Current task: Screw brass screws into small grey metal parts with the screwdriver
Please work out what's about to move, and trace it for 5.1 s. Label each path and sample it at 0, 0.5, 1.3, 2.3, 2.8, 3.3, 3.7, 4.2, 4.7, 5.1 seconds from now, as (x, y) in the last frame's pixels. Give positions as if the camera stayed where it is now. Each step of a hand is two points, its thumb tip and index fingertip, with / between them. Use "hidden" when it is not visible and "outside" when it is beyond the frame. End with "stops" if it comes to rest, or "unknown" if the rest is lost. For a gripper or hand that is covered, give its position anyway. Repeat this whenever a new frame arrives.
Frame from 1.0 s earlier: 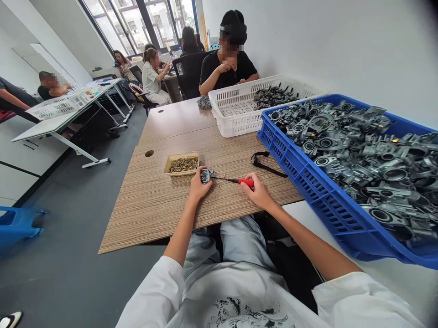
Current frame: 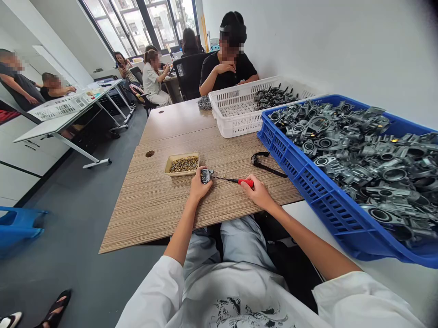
red-handled screwdriver: (235, 180) (235, 181) (257, 159) (265, 159) (257, 161) (237, 173) (235, 182) stops
black wristwatch: (262, 163) (262, 163) (262, 163) (253, 163) (250, 164) (255, 166) stops
right hand: (242, 183)/(246, 185) (242, 182)/(247, 185) (251, 164)/(256, 163) (255, 165)/(259, 164) (250, 167)/(255, 169) (239, 181)/(243, 174) (241, 180)/(242, 187) stops

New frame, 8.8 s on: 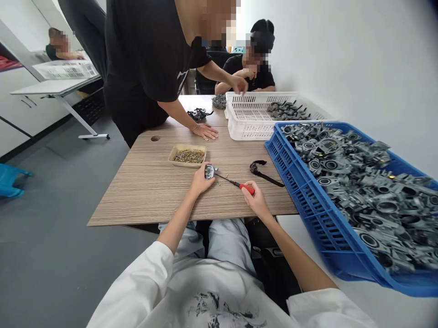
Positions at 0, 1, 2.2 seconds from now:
red-handled screwdriver: (237, 184) (238, 183) (292, 249)
small grey metal part: (210, 171) (210, 172) (257, 244)
left hand: (212, 178)/(212, 165) (212, 179)/(213, 166) (252, 245)/(271, 224)
right hand: (241, 187)/(245, 189) (245, 181)/(246, 190) (254, 254)/(274, 250)

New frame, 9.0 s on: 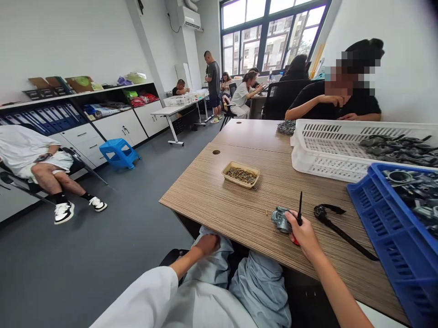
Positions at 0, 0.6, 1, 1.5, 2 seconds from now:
red-handled screwdriver: (299, 220) (299, 220) (298, 221) (269, 215) (290, 222)
small grey metal part: (281, 220) (282, 220) (280, 220) (258, 212) (244, 201)
left hand: (222, 241)/(221, 239) (209, 268)/(208, 269) (243, 261)/(240, 258) (267, 228)/(259, 206) (248, 215)/(247, 194)
right hand: (285, 211)/(283, 213) (285, 211)/(283, 215) (283, 211)/(281, 216) (265, 201)/(260, 210) (279, 218)/(277, 213)

